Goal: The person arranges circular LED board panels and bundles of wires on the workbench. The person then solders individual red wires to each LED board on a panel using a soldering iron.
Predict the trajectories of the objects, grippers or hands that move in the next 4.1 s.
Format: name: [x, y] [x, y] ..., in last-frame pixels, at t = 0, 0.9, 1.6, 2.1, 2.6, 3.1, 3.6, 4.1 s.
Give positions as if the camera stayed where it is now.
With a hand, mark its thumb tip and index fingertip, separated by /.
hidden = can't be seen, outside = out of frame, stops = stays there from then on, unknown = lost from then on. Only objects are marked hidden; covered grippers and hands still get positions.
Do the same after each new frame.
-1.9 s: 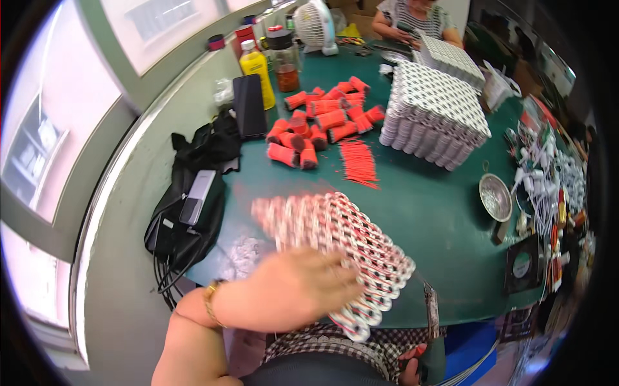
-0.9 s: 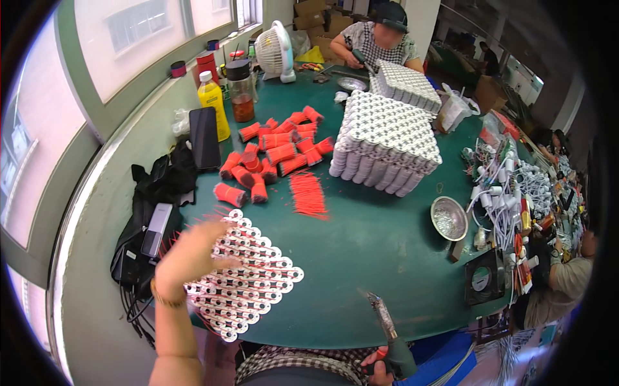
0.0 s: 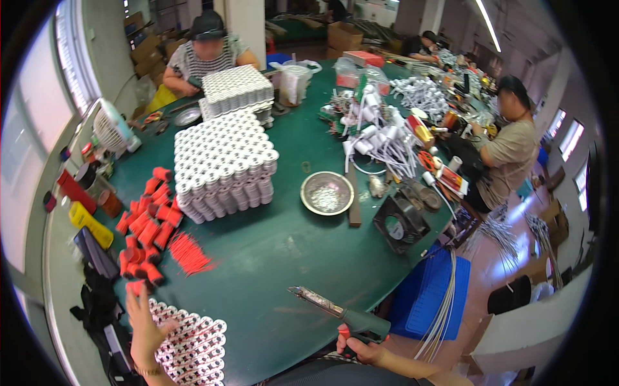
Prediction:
green soldering gun: [358, 321] [389, 310] [401, 314] [401, 314] [405, 319] [417, 321] [472, 319] [474, 308]
flat metal file: [353, 198] [353, 198] [353, 198] [353, 198] [351, 193] [368, 197] stops
left hand: [177, 330]/[139, 286] [286, 258]/[274, 211] [296, 215]/[290, 216] [302, 171]/[294, 167] [351, 184]/[330, 179] [342, 157]/[333, 157] [347, 125]/[329, 123] [360, 123]/[336, 121]
right hand: [349, 341]/[341, 328] [375, 330]/[370, 316] [388, 333]/[382, 318] [390, 331]/[384, 317] [391, 334]/[388, 318] [403, 334]/[401, 318] [462, 321]/[458, 309] [465, 313]/[462, 303]

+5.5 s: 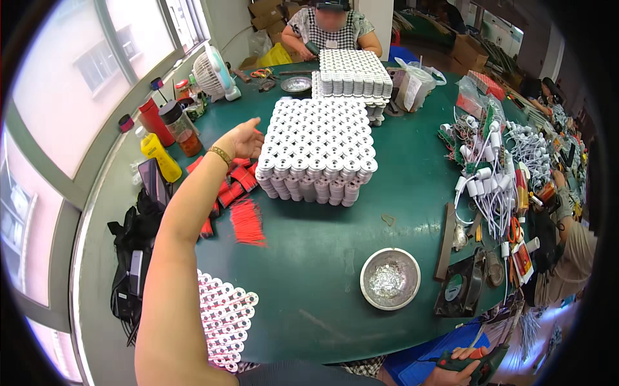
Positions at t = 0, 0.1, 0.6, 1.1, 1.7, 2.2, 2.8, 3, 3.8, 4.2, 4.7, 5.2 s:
green soldering gun: [486, 363] [491, 361] [503, 361] [508, 366] outside outside [494, 365] [497, 360] [461, 332] [433, 318] [437, 360] [431, 349]
stack of white LED panels: [316, 150] [320, 151] [304, 152] [351, 169] [406, 183] [420, 188] [434, 184] stops
handful of red wire bundles: hidden hidden hidden hidden hidden hidden [240, 140] [240, 140] [240, 140] [246, 138] [334, 165] [366, 172]
left hand: [259, 120]/[273, 140] [273, 121]/[282, 136] [271, 127]/[282, 135] [307, 135]/[322, 143] [330, 136]/[348, 146] [368, 234]/[355, 174] [392, 221]/[367, 171] [336, 197]/[334, 163] [225, 145]/[214, 143] [258, 153]/[260, 127] [341, 167]/[343, 142] [259, 160]/[251, 128]
right hand: [479, 364]/[480, 349] [486, 363]/[487, 348] [495, 362]/[501, 346] [500, 364]/[506, 349] outside/[476, 379] outside/[473, 382] [484, 371]/[485, 356] [481, 368]/[482, 350] [448, 334]/[447, 314] [416, 331]/[412, 313] [412, 367]/[419, 350] [410, 358]/[413, 343]

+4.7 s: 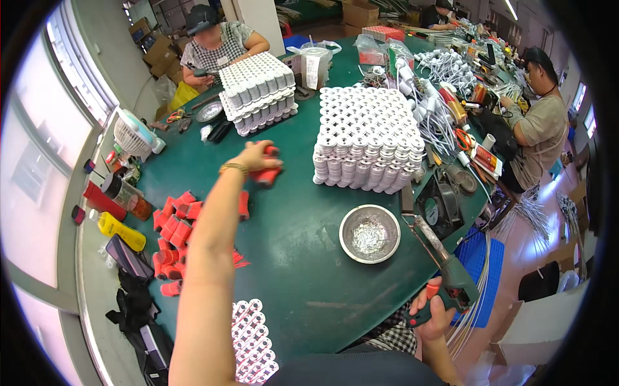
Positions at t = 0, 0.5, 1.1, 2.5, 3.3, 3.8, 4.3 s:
green soldering gun: [455, 278] [442, 273] [418, 277] [426, 265] [432, 280] [434, 289] [460, 281]
handful of red wire bundles: [268, 166] [295, 156] stops
red wire bundle: hidden hidden [175, 208] [301, 199] stops
left hand: [277, 166]/[269, 144] [204, 195]/[184, 170] [187, 211]/[180, 188] [233, 158]/[222, 156] [221, 204]/[214, 178] [233, 170]/[232, 160] [216, 211]/[212, 180]
right hand: [436, 297]/[433, 279] [429, 291]/[423, 277] [402, 297]/[395, 281] [411, 285]/[406, 272] [418, 299]/[411, 285] [417, 307]/[411, 293] [446, 297]/[441, 285]

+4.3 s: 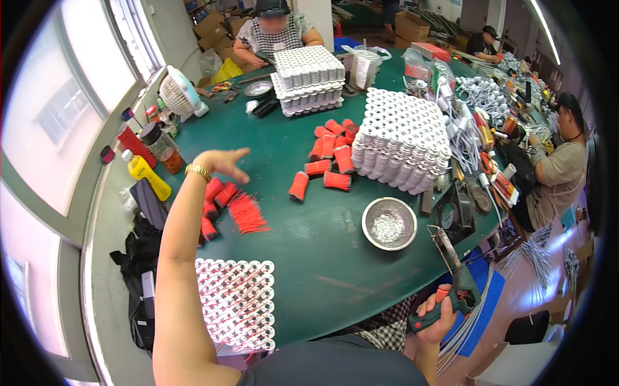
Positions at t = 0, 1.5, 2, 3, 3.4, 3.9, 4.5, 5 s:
green soldering gun: [462, 286] [464, 281] [422, 251] [403, 250] [405, 253] [407, 255] [409, 247] [412, 252]
red wire bundle: hidden hidden [213, 200] [209, 201] [201, 194] [315, 148] [405, 198] [405, 198]
left hand: [251, 177]/[251, 149] [322, 125]/[319, 114] [205, 249]/[202, 197] [200, 223]/[214, 199] [200, 209]/[208, 186] [320, 171]/[326, 139] [200, 205]/[188, 187] [238, 157]/[237, 133]
right hand: [447, 298]/[444, 286] [447, 291]/[443, 280] [409, 269]/[399, 254] [389, 272]/[383, 255] [387, 271]/[382, 255] [389, 271]/[386, 254] stops

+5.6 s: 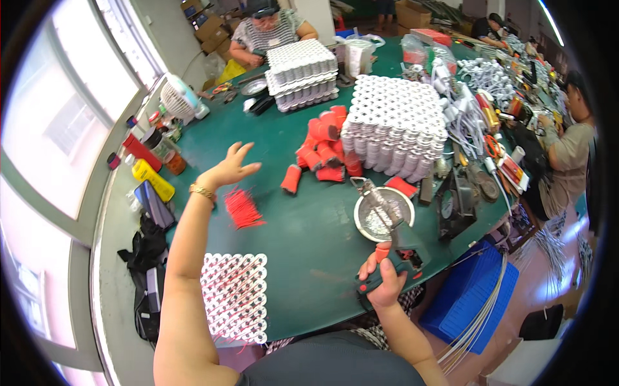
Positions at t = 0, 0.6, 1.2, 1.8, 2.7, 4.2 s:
LED board panel with red wires: [232, 295] [232, 295] [232, 295] [232, 295] [232, 295] [180, 184]
loose red wires: [243, 208] [243, 208] [243, 208] [243, 208] [258, 220] [259, 226]
red wire bundle: hidden hidden [188, 235] [314, 213] stops
red wire bundle: [222, 182] [251, 164] [347, 208] stops
left hand: [257, 169]/[249, 145] [241, 169]/[239, 157] [197, 243]/[196, 230] [239, 240]/[236, 231] [248, 205]/[247, 206] [175, 232]/[173, 215]
right hand: [385, 261]/[382, 244] [387, 258]/[383, 242] [385, 263]/[384, 246] [392, 262]/[390, 245] [399, 255]/[393, 241] [385, 260]/[378, 248]

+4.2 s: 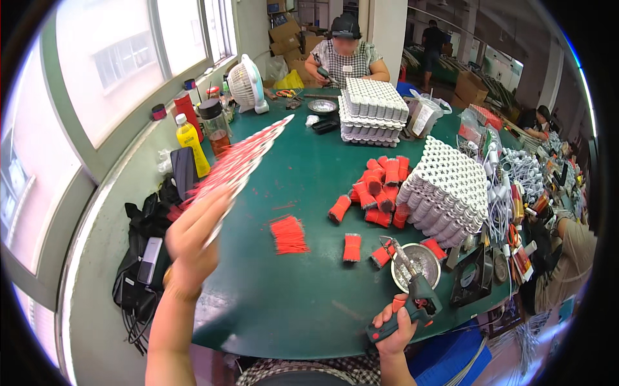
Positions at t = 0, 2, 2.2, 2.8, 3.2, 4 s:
green soldering gun: [422, 294] [427, 336] [426, 339] [437, 355] [424, 358] [424, 358]
bare white LED board panel: hidden [450, 171] [446, 176] [345, 319] [333, 320] [310, 311]
left hand: [206, 218]/[216, 198] [421, 185]/[434, 170] [397, 186]/[414, 180] [294, 374]/[311, 366] [320, 361]/[353, 335] [327, 252]/[354, 254]
right hand: [400, 308]/[395, 295] [406, 342]/[410, 325] [403, 343]/[408, 327] [415, 362]/[419, 344] [401, 365]/[408, 348] [402, 365]/[407, 351]

